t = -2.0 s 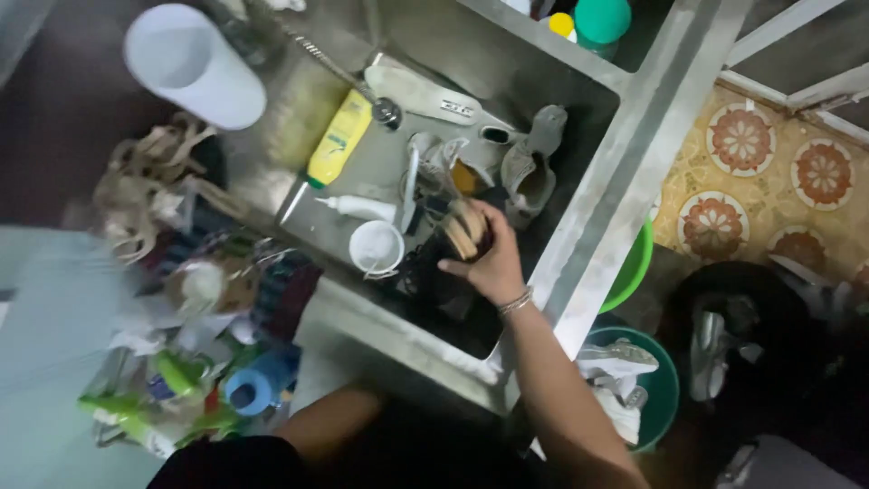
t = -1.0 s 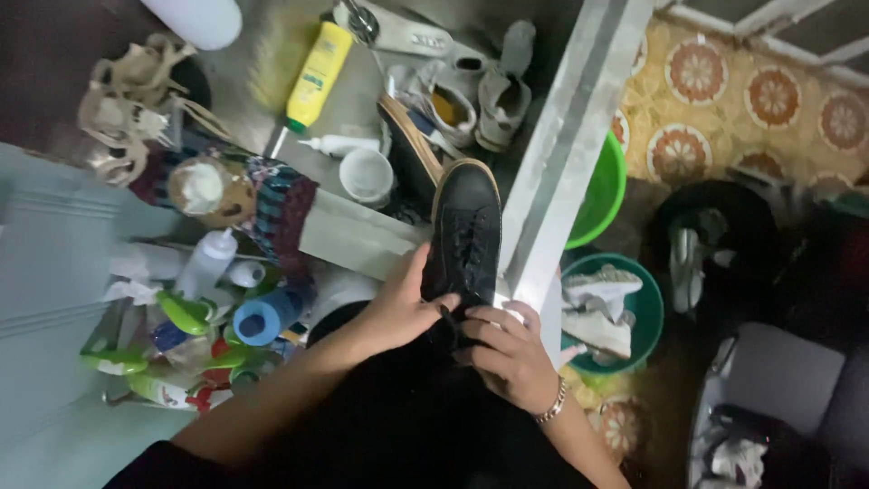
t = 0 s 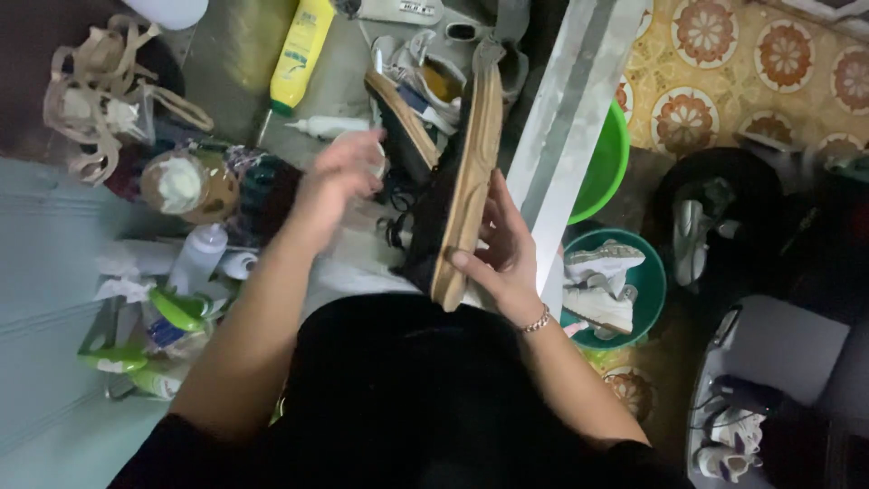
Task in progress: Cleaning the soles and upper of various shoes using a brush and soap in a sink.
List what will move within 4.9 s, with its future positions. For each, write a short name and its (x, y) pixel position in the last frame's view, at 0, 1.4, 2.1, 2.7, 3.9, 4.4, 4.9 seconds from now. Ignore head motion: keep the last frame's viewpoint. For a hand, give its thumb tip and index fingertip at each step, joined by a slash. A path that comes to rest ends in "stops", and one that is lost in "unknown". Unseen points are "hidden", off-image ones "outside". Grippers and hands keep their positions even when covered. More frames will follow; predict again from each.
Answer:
black sneaker with tan sole: (456, 183) (416, 92) (378, 88) (385, 96) (356, 44) stops
yellow bottle with green cap: (300, 54) (300, 54) (300, 54) (298, 32) (403, 94) (463, 102) (398, 82)
left hand: (367, 187)/(383, 138) (339, 31)/outside (289, 22)/(290, 10) (311, 90)/(277, 83) (371, 151)/(341, 122) (375, 195)/(365, 170) (330, 144)/(324, 111)
right hand: (453, 257)/(489, 173) (402, 102)/(411, 89) (386, 68)/(381, 80) (399, 87)/(398, 83) (423, 84)/(400, 70) (423, 105)/(446, 62) (419, 52)/(436, 24)

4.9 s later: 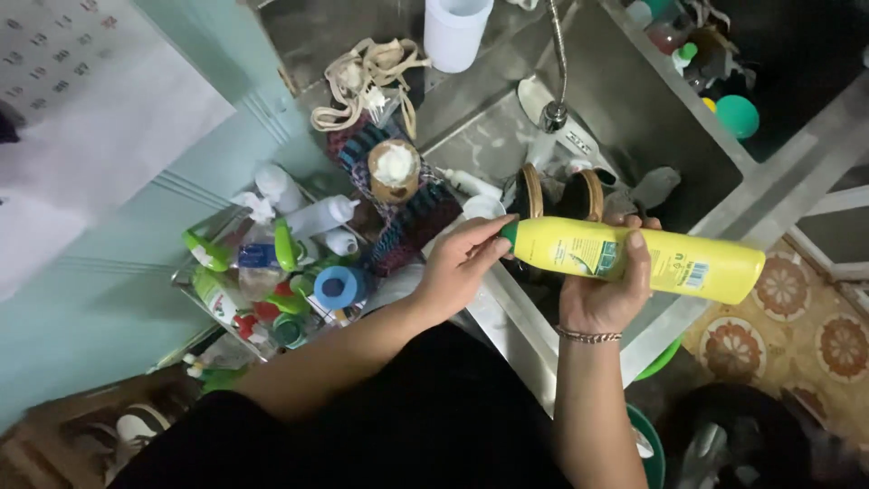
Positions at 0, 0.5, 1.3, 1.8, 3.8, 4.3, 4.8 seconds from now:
yellow bottle with green cap: (631, 258) (594, 217) (453, 57) (404, 99) (423, 330) (396, 386) (760, 442)
green plastic bag: (221, 378) (221, 378) (221, 378) (221, 378) (133, 470) outside (625, 413)
left hand: (507, 246)/(515, 220) (454, 224)/(465, 209) (377, 159)/(375, 153) (352, 147)/(350, 141) (78, 470)/(66, 458) outside (396, 437)/(440, 404)
right hand: (634, 237)/(651, 226) (608, 194)/(624, 175) (388, 59)/(404, 39) (413, 75)/(433, 57) (495, 307)/(476, 283) (403, 388)/(377, 334) (636, 398)/(615, 334)

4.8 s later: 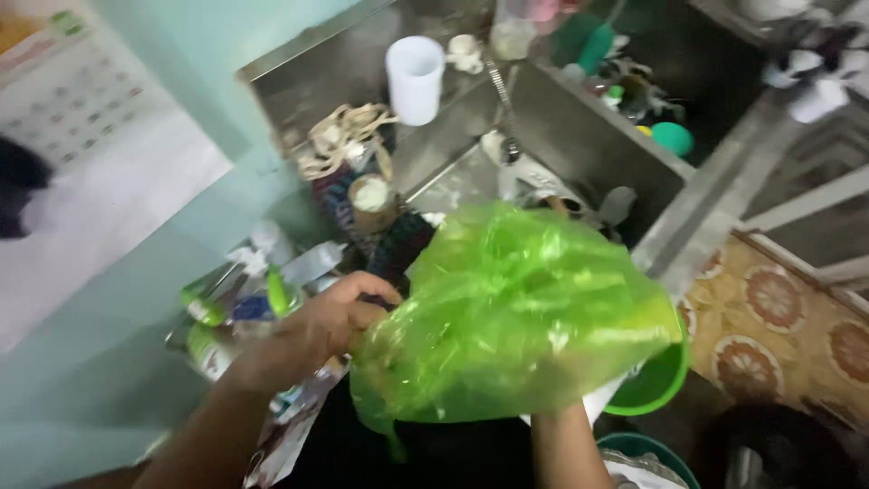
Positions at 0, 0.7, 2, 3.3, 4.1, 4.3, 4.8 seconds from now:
yellow bottle with green cap: (625, 333) (759, 417) (498, 316) (467, 271) (475, 269) (486, 272) (523, 283)
green plastic bag: (509, 312) (492, 324) (492, 305) (442, 269) (454, 265) (455, 257) (507, 238)
bunch of beige shoelaces: (345, 139) (345, 139) (345, 139) (380, 143) (410, 45) (485, 47) (686, 97)
left hand: (350, 353)/(376, 317) (444, 304)/(444, 274) (395, 305)/(428, 266) (389, 341)/(425, 306) (408, 317)/(422, 297) (417, 307)/(433, 277) (459, 272)/(488, 160)
right hand: (555, 343)/(530, 299) (730, 390)/(736, 359) (531, 357)/(541, 331) (378, 138)/(380, 112) (425, 47)/(426, 7) (507, 22)/outside (828, 32)/(825, 44)

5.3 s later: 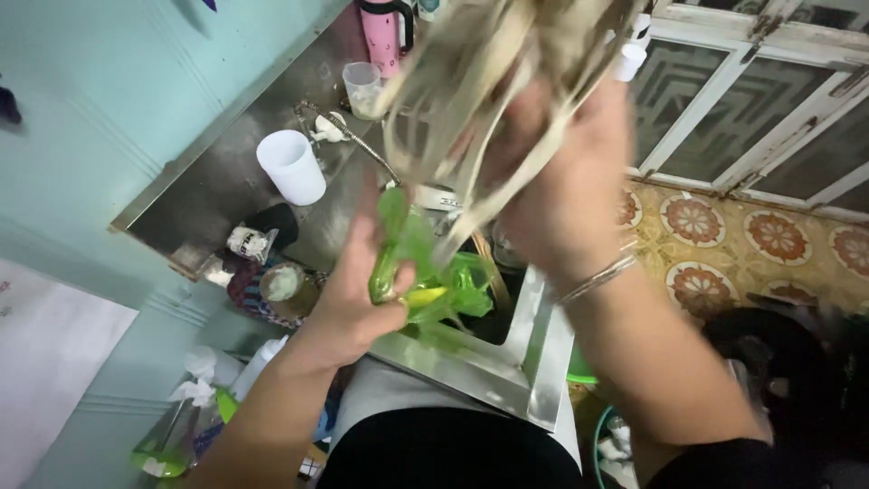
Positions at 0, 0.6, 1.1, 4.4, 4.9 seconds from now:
yellow bottle with green cap: (424, 295) (374, 380) (370, 353) hidden hidden
green plastic bag: (432, 278) (376, 318) (389, 334) outside outside
bunch of beige shoelaces: (496, 95) (426, 310) (414, 324) hidden hidden
left hand: (401, 312)/(370, 166) (319, 360)/(269, 167) (305, 352)/(320, 235) unknown
right hand: (507, 108)/(512, 91) (404, 292)/(393, 279) (426, 346)/(445, 324) outside outside

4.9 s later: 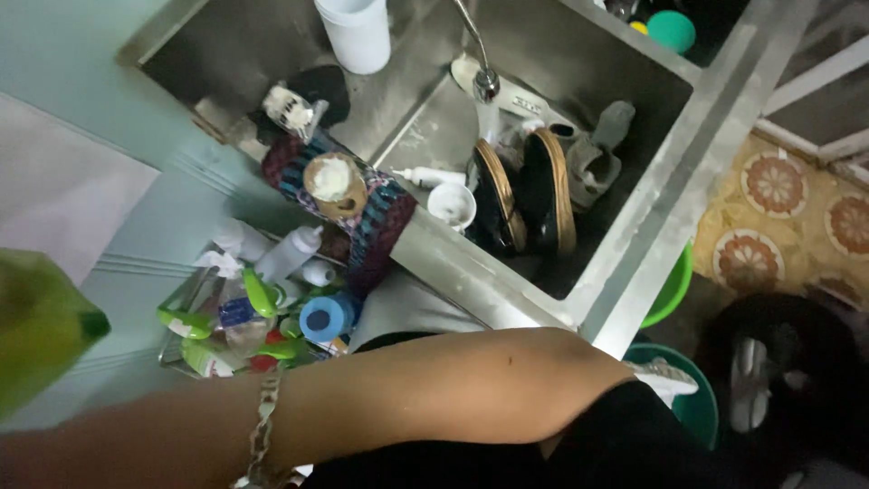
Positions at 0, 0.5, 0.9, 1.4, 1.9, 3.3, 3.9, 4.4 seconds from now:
black sneaker with tan sole: (547, 190) (558, 165) (542, 171) (503, 152) (518, 148) (572, 95) (528, 152) (518, 152)
green plastic bag: (43, 326) (56, 283) stops
right hand: outside (499, 195)/(516, 170) (550, 197)/(568, 156) (514, 181)/(516, 144) (514, 146)/(506, 152) (607, 95)/(555, 80) (518, 164)/(511, 159) (559, 174)/(558, 164)

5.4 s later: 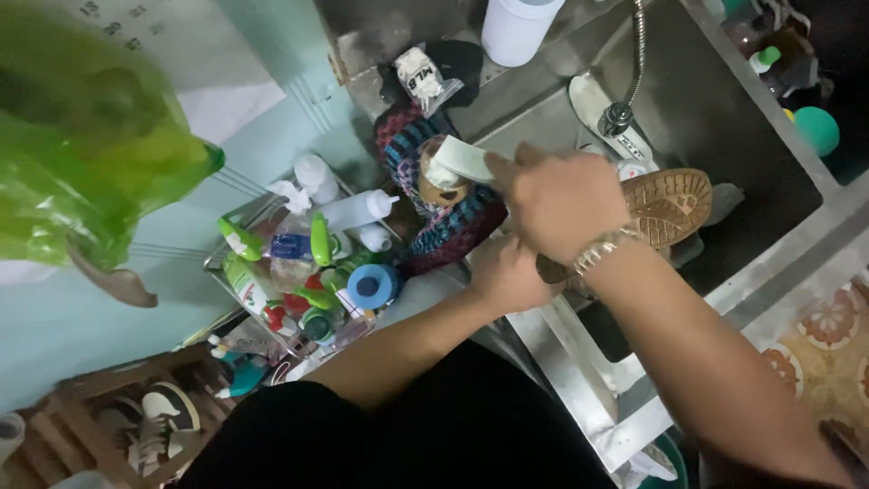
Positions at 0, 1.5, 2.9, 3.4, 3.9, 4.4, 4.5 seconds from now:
black sneaker with tan sole: (641, 215) (569, 169) (653, 340) (637, 350) (629, 348) stops
white scrub brush with blue bristles: (464, 162) (569, 264) (718, 351) (652, 340) (682, 330) (675, 332) (713, 335)
left hand: (568, 271)/(553, 220) (545, 250)/(505, 197) (598, 367)/(623, 307) (576, 386)/(596, 324) (568, 383)/(585, 324) (571, 385)/(585, 330) (568, 388)/(585, 332)
right hand: (508, 193)/(491, 157) (591, 281)/(584, 283) (713, 389)/(745, 362) (639, 378)/(649, 360) (667, 363)/(667, 354) (656, 366)/(660, 355) (683, 362)/(678, 360)

